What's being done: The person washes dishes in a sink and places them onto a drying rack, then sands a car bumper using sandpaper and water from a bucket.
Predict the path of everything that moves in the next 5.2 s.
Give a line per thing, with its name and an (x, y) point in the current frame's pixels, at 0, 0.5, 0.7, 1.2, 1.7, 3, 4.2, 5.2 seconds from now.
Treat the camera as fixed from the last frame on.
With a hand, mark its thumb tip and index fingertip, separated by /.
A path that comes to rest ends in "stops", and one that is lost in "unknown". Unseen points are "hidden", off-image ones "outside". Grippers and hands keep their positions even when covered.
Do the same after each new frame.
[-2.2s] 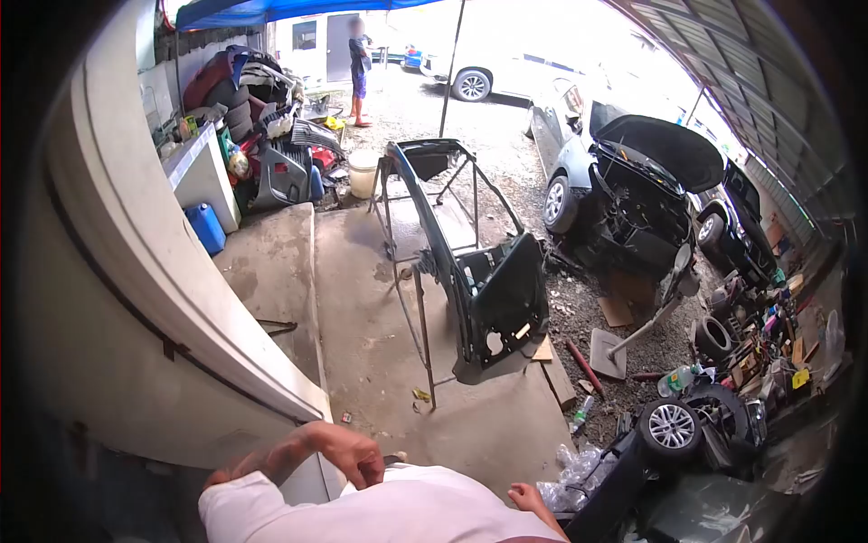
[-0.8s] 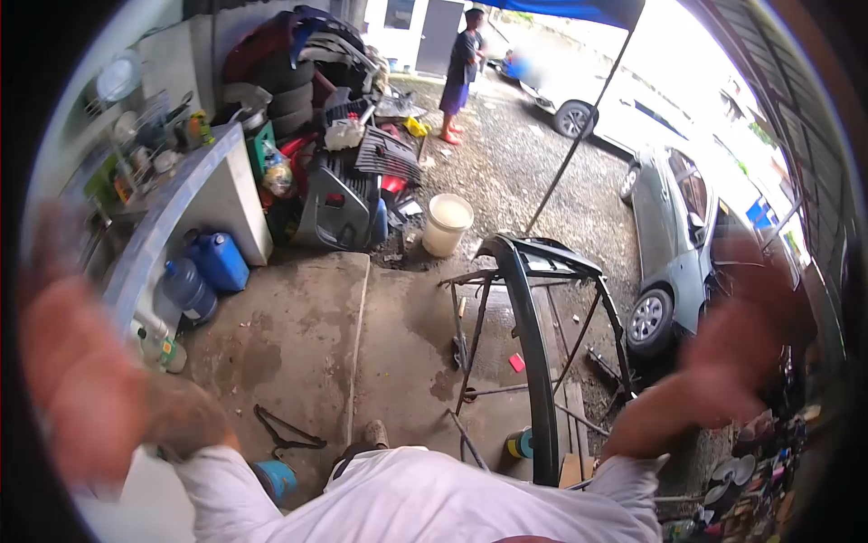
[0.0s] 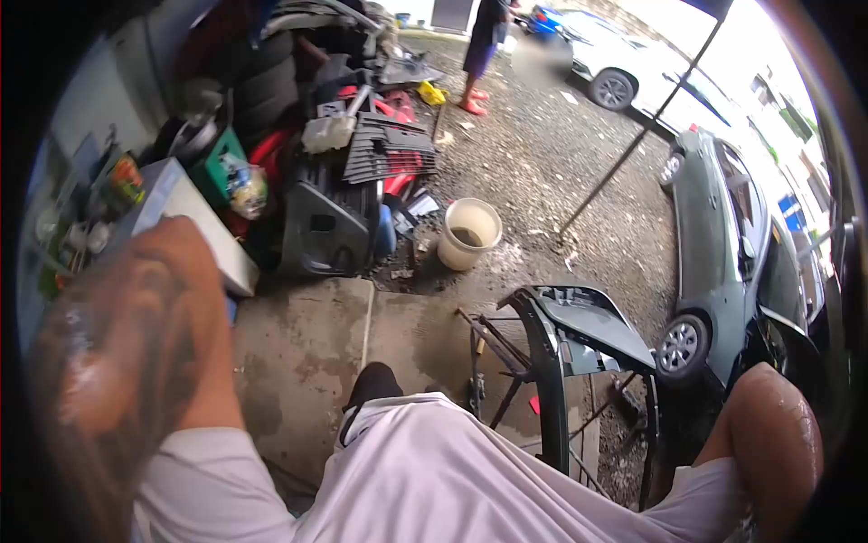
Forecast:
white plastic bucket: (469, 233) (469, 233) (469, 233) (469, 233) (469, 233) (469, 232) (525, 250) (535, 246)

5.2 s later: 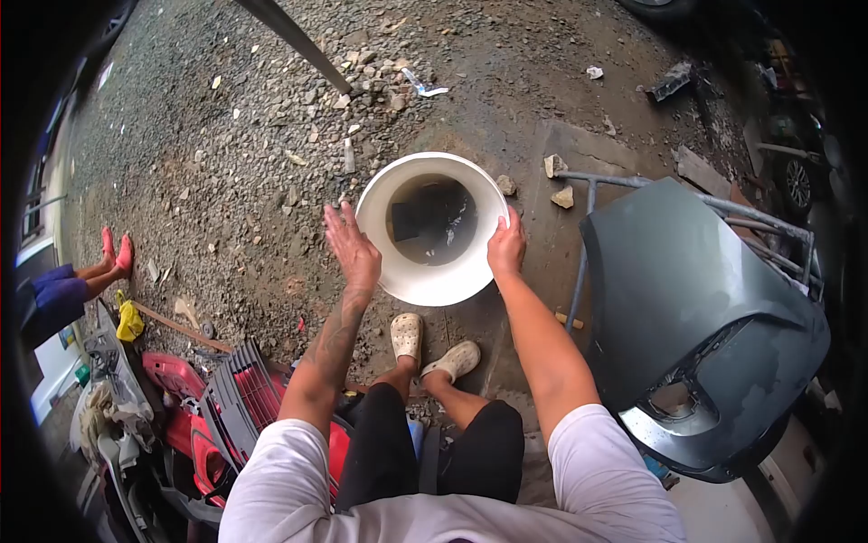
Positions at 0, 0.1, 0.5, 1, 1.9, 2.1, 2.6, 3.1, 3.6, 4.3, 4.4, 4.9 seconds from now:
dark sandpaper piece: (407, 220) (407, 220) (407, 213) (409, 237) hidden hidden hidden hidden hidden (579, 336) (543, 350) (523, 376)
grey rag: hidden hidden hidden hidden hidden hidden hidden hidden hidden (629, 377) (625, 378) (608, 385)
left hand: (358, 234)/(344, 203) (384, 240)/(388, 204) (411, 250)/(409, 224) (408, 242)/(410, 232) (622, 327)/(628, 294) (621, 365)/(637, 337) (644, 323)/(657, 292) (655, 358)/(675, 333) (657, 368)/(680, 344) (586, 350)/(597, 327) (549, 356)/(563, 338) (514, 387)/(535, 371)
right hand: (502, 218)/(510, 208) (501, 217)/(509, 208) (505, 219)/(511, 210) (504, 215)/(510, 206) (567, 359)/(566, 353) (596, 378)/(595, 376) (611, 417)/(624, 396) (610, 414)/(619, 393) (608, 421)/(617, 402) (599, 417)/(601, 411) (604, 383)/(605, 379) (593, 324)/(605, 321)

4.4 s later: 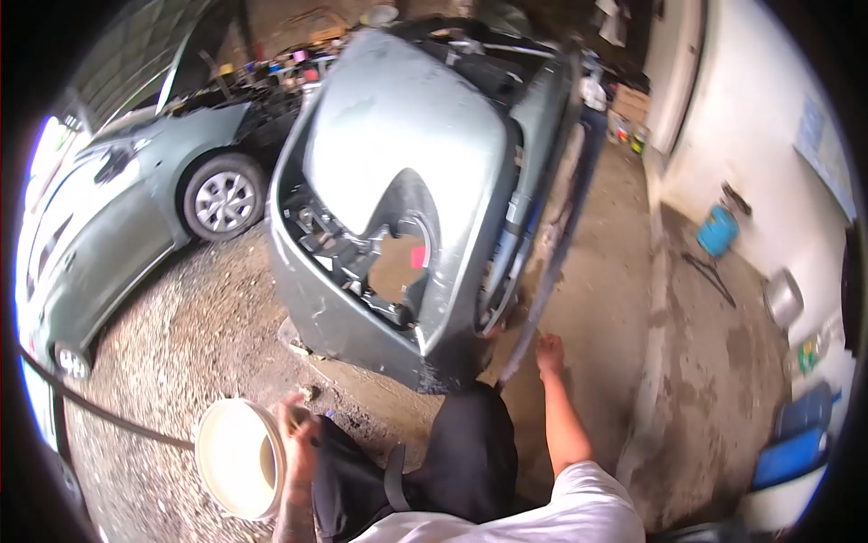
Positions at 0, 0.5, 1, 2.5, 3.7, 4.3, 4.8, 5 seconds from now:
dark sandpaper piece: (301, 425) (374, 461) (430, 409) (424, 413) (248, 393) (242, 405) (238, 413) (302, 388)
grey rag: (514, 309) (536, 332) (554, 352) (582, 120) hidden hidden hidden hidden
left hand: (314, 422)/(301, 400) (390, 476)/(396, 444) (421, 403)/(439, 381) (400, 382)/(433, 383) (248, 392)/(227, 370) (305, 469)/(302, 465) (241, 420)/(242, 415) (313, 398)/(289, 380)
right hand: (545, 335)/(543, 334) (488, 341)/(490, 326) (574, 343)/(575, 343) (579, 140)/(598, 80) (501, 355)/(472, 363) (499, 354)/(473, 371) (496, 352)/(476, 372) (492, 354)/(472, 373)

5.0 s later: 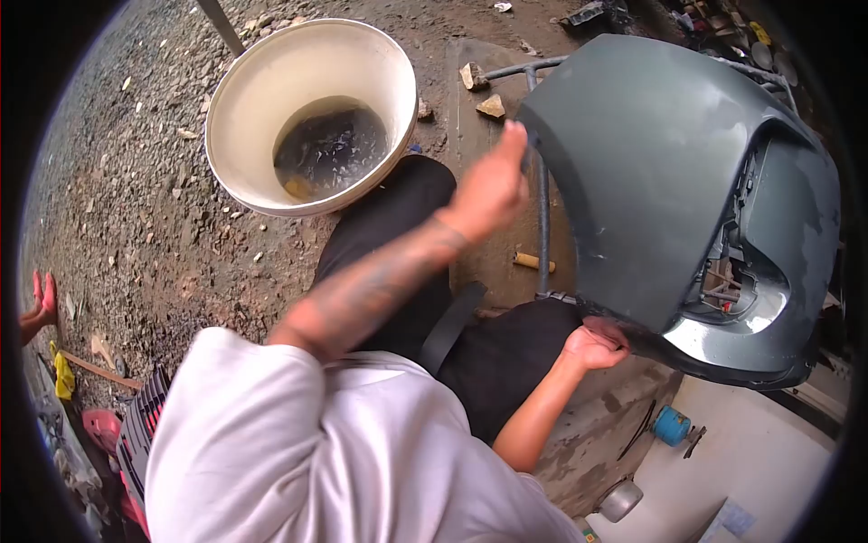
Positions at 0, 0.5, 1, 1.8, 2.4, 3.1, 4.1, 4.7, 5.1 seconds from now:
dark sandpaper piece: (522, 156) (572, 243) (577, 230) (587, 248) (593, 236) (580, 185) (592, 227) (575, 220) (585, 239)
left hand: (515, 176)/(521, 131) (573, 257)/(566, 214) (580, 246)/(573, 205) (585, 270)/(582, 223) (596, 253)/(589, 209) (591, 213)/(573, 173) (597, 246)/(584, 205) (578, 233)/(572, 193) (585, 264)/(582, 219)
right hand: (628, 342)/(610, 335) (630, 345)/(619, 337) (629, 346)/(620, 336) (638, 349)/(638, 318) (641, 351)/(645, 322) (642, 354)/(647, 323) (643, 354)/(650, 324) (635, 357)/(634, 331) (644, 361)/(643, 325)

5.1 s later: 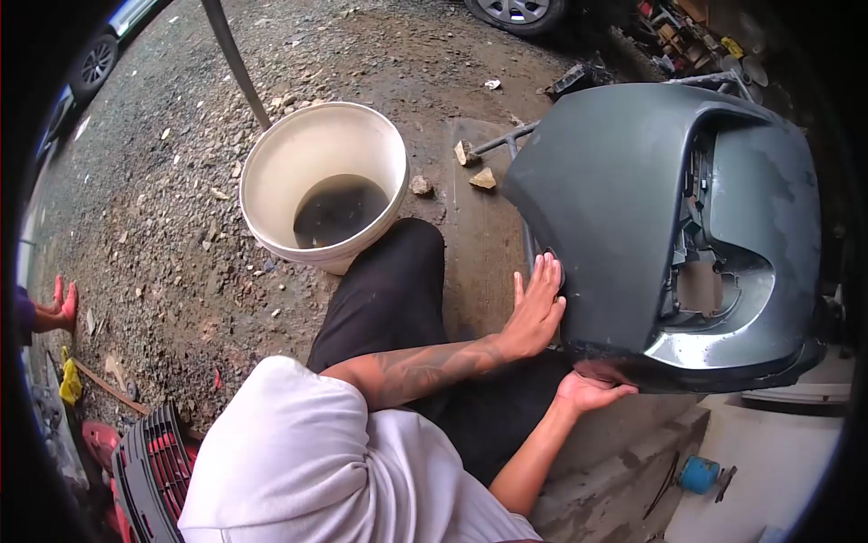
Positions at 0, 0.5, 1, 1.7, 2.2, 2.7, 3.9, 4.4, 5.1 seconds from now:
dark sandpaper piece: (559, 278) (543, 240) (548, 250) (539, 225) (542, 239) (534, 218) (561, 266) (547, 225) (543, 220)
left hand: (562, 302)/(554, 261) (548, 254)/(535, 222) (548, 269)/(543, 237) (544, 231)/(530, 204) (545, 244)/(529, 217) (535, 233)/(537, 221) (564, 283)/(553, 245) (554, 232)/(536, 204) (553, 234)/(541, 204)

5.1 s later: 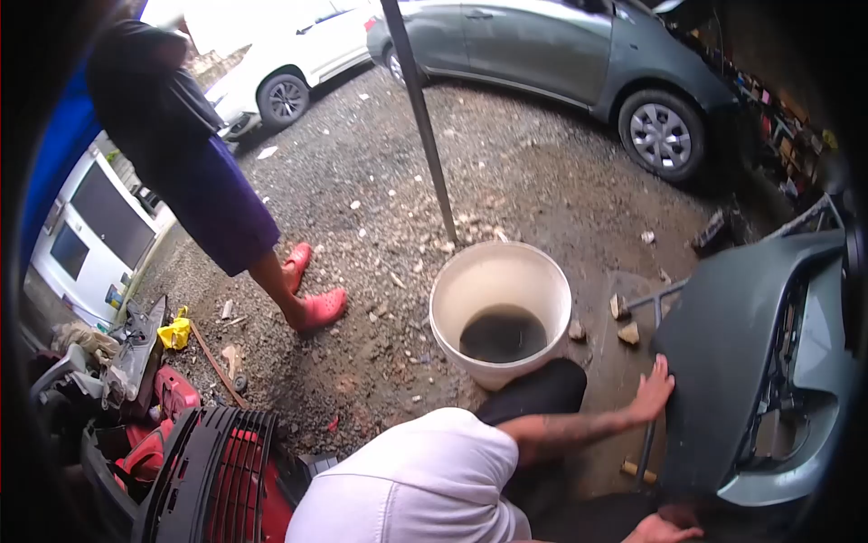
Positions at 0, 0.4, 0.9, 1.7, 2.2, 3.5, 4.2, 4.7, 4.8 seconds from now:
dark sandpaper piece: (669, 375) (668, 389) (675, 409) (687, 379) (688, 388) (691, 403) (687, 361) (693, 386) (694, 391)
left hand: (674, 388)/(670, 360) (670, 395)/(667, 370) (673, 422)/(673, 389) (687, 392)/(681, 359) (685, 407)/(685, 370) (686, 416)/(690, 380) (689, 372)/(682, 344) (691, 405)/(693, 365) (690, 404)/(692, 367)

